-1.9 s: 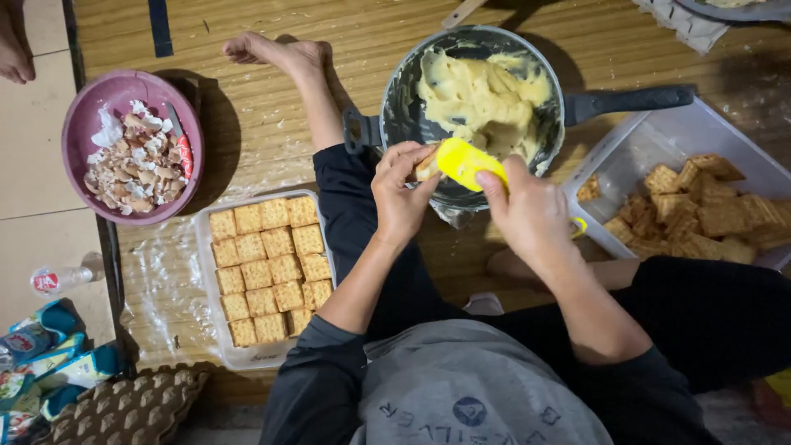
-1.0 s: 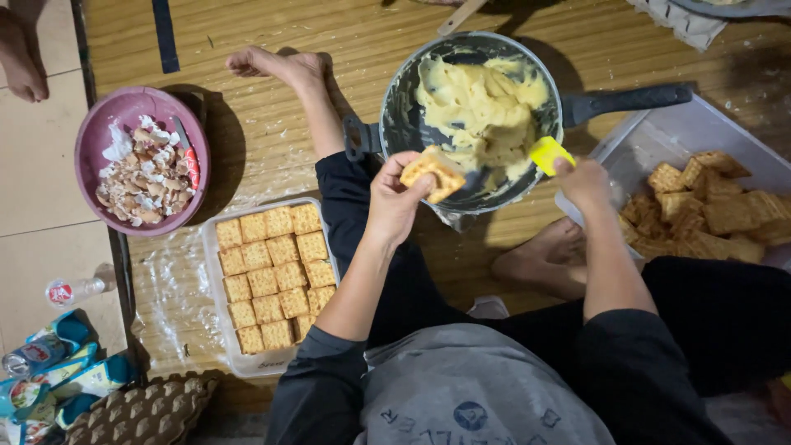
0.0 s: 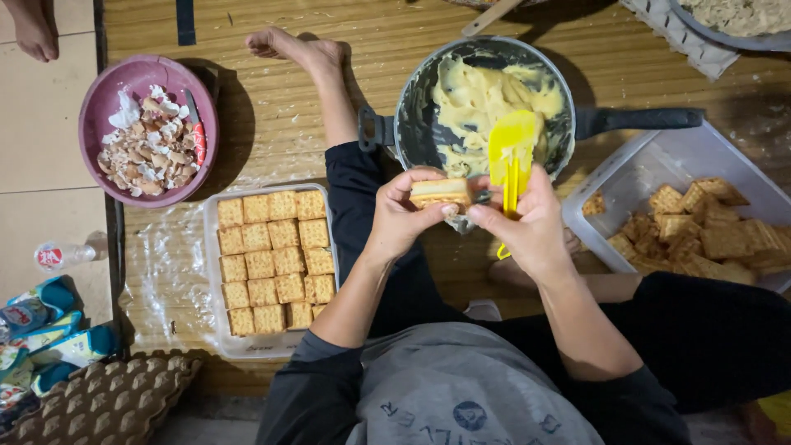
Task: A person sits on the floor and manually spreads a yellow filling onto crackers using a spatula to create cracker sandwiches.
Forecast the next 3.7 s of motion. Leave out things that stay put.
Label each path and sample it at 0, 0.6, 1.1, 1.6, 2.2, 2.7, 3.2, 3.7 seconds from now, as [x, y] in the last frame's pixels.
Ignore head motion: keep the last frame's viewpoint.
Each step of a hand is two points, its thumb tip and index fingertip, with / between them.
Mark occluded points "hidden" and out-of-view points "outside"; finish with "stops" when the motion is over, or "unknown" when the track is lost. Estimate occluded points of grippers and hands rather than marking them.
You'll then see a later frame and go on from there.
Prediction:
yellow spatula: [512, 164] [519, 162] [472, 190] [493, 180] [493, 175] [497, 174] [509, 171] [560, 185]
filled cracker sandwich: [440, 194] [448, 194] [431, 178] [438, 179] [438, 178] [442, 172] [451, 172] [431, 178]
left hand: [454, 211]/[441, 178] [466, 203]/[451, 182] [440, 174]/[433, 158] [445, 178]/[437, 168] [454, 184]/[439, 162] [446, 178]/[436, 161] [445, 178]/[440, 166] [421, 175]/[422, 164]
right hand: [468, 213]/[500, 173] [471, 212]/[509, 170] [478, 208]/[501, 207] [495, 196]/[516, 196] [497, 194]/[509, 192] [505, 191]/[514, 191] [507, 184]/[520, 188] [566, 196]/[571, 207]

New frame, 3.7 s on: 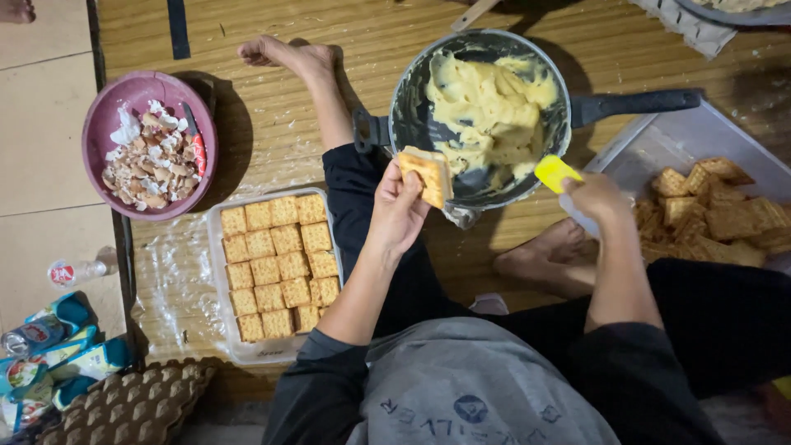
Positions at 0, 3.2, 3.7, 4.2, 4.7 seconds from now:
yellow spatula: [560, 176] hidden [550, 162] outside outside
filled cracker sandwich: [426, 176] [313, 316] [304, 320] hidden hidden
left hand: [416, 173]/[417, 162] [313, 324]/[310, 333] [309, 320]/[299, 309] [538, 199]/[553, 171] [691, 215]/[688, 174]

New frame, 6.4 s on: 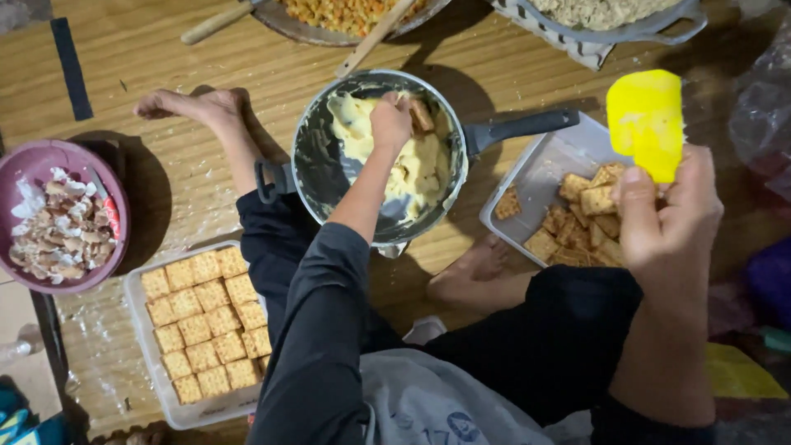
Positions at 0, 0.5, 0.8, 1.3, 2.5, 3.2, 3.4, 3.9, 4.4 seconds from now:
yellow spatula: [650, 130] [597, 145] [469, 180] [411, 172] [330, 178] [341, 198] [355, 205] [363, 197] [328, 225]
square cracker: [403, 105] [358, 124] [313, 205] [326, 262] [312, 254] [315, 212] [302, 225] [290, 205] [282, 191]
left hand: [402, 98]/[398, 97] [357, 139]/[353, 125] [305, 206]/[298, 221] [321, 265]/[324, 253] [308, 258]/[312, 242] [318, 226]/[320, 193] [304, 238]/[309, 206] [295, 222]/[293, 187] [290, 210]/[265, 175]
right hand: [637, 173]/[644, 162] [596, 182]/[610, 173] [483, 206]/[485, 198] [424, 173]/[436, 165] [336, 176]/[337, 188] [365, 218]/[361, 207] [381, 218]/[374, 209] [383, 227]/[384, 227] [340, 252]/[338, 263]

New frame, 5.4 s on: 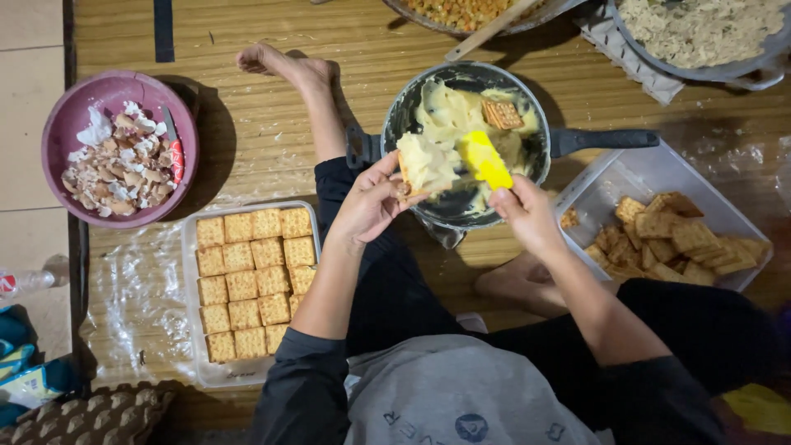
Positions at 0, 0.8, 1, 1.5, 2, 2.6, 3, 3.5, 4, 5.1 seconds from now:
yellow spatula: [488, 163] [502, 167] [477, 176] [478, 186] [488, 198] [453, 187] [474, 176] [479, 178] [479, 178] [470, 174]
square cracker: [419, 171] [427, 183] [428, 179] [422, 178] [434, 190] [433, 219] [401, 187] [420, 169] [422, 178] [424, 176]
left hand: [404, 192]/[409, 152] [411, 206]/[428, 164] [419, 200]/[429, 161] [414, 203]/[429, 163] [412, 218]/[427, 177] [411, 233]/[433, 200] [382, 207]/[396, 172] [404, 191]/[408, 162] [401, 192]/[413, 165] [403, 183]/[424, 163]
right hand: [499, 186]/[495, 201] [516, 185]/[517, 173] [506, 188]/[506, 183] [511, 185]/[506, 175] [504, 189]/[502, 184] [473, 192]/[471, 189] [497, 183]/[495, 181] [495, 130]/[506, 124] [466, 164]/[460, 158] [485, 185]/[486, 192]

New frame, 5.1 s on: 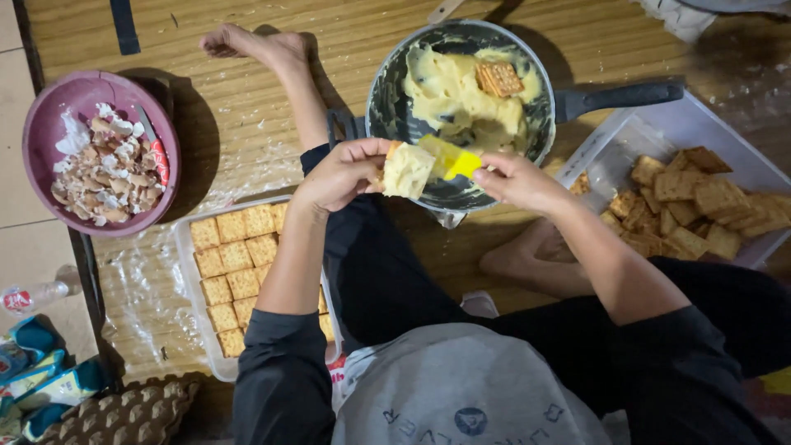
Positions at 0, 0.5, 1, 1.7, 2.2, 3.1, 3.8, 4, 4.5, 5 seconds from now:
yellow spatula: [457, 162] [462, 153] [435, 173] [422, 137] [441, 155] [461, 175] stops
square cracker: [405, 171] [364, 160] [338, 162] [366, 152] [380, 158] [393, 155] [417, 172] [420, 173] [429, 178] [431, 181]
square cracker: [501, 79] [501, 79] [501, 79] [501, 79] [501, 79] [497, 76] [448, 165] [438, 177] [432, 189] [436, 191]
left hand: [382, 181]/[404, 156] [344, 176]/[357, 149] [322, 185]/[324, 154] [355, 184]/[355, 145] [367, 185]/[372, 143] [380, 179]/[383, 140] [398, 188]/[415, 155] [418, 185]/[419, 161] [444, 197]/[427, 165] [444, 199]/[429, 173]
right hand: [476, 172]/[477, 179] [489, 163]/[483, 166] [443, 183]/[450, 173] [446, 151]/[451, 148] [474, 152]/[467, 144] [502, 94]/[501, 86] [472, 172]/[480, 153] [456, 181]/[467, 163] [442, 201]/[448, 164] [437, 205]/[449, 177]

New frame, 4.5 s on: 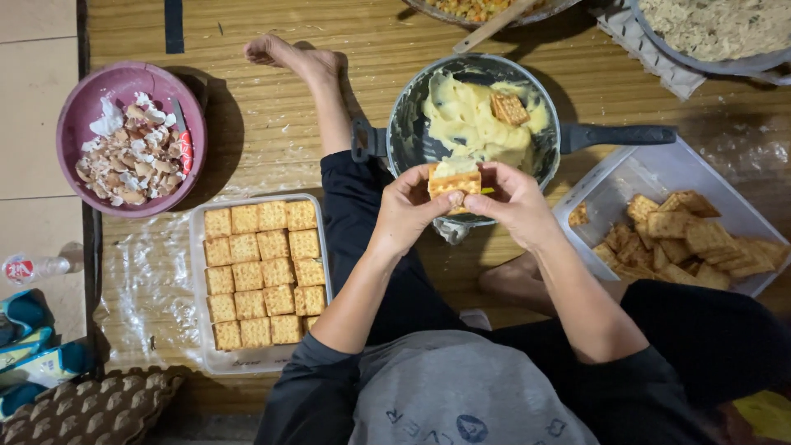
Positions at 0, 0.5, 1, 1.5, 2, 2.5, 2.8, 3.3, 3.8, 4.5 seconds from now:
yellow spatula: [487, 190] [487, 190] [487, 190] [487, 190] [528, 182] [505, 167] [482, 178] [483, 177] [496, 169] [501, 163]
square cracker: [452, 180] [455, 183] [460, 182] [425, 167] [415, 172] [437, 172] [435, 180] [440, 181] [443, 185] [446, 172]
square cracker: [455, 190] [459, 191] [464, 191] [428, 168] [417, 173] [443, 177] [445, 179] [448, 184] [452, 188] [453, 176]
left hand: [466, 197]/[451, 169] [466, 199]/[453, 175] [469, 198]/[458, 177] [429, 167]/[421, 163] [426, 169]/[416, 168] [447, 186]/[430, 168] [444, 188]/[434, 167] [452, 189]/[443, 167] [457, 190]/[451, 172] [454, 190]/[443, 166]
right hand: [462, 202]/[470, 171] [459, 204]/[471, 180] [465, 200]/[477, 188] [489, 186]/[490, 182] [480, 194]/[482, 181] [504, 180]/[513, 185] [482, 187]/[497, 194] [482, 188]/[499, 192] [491, 182]/[507, 188] [494, 177]/[508, 187]

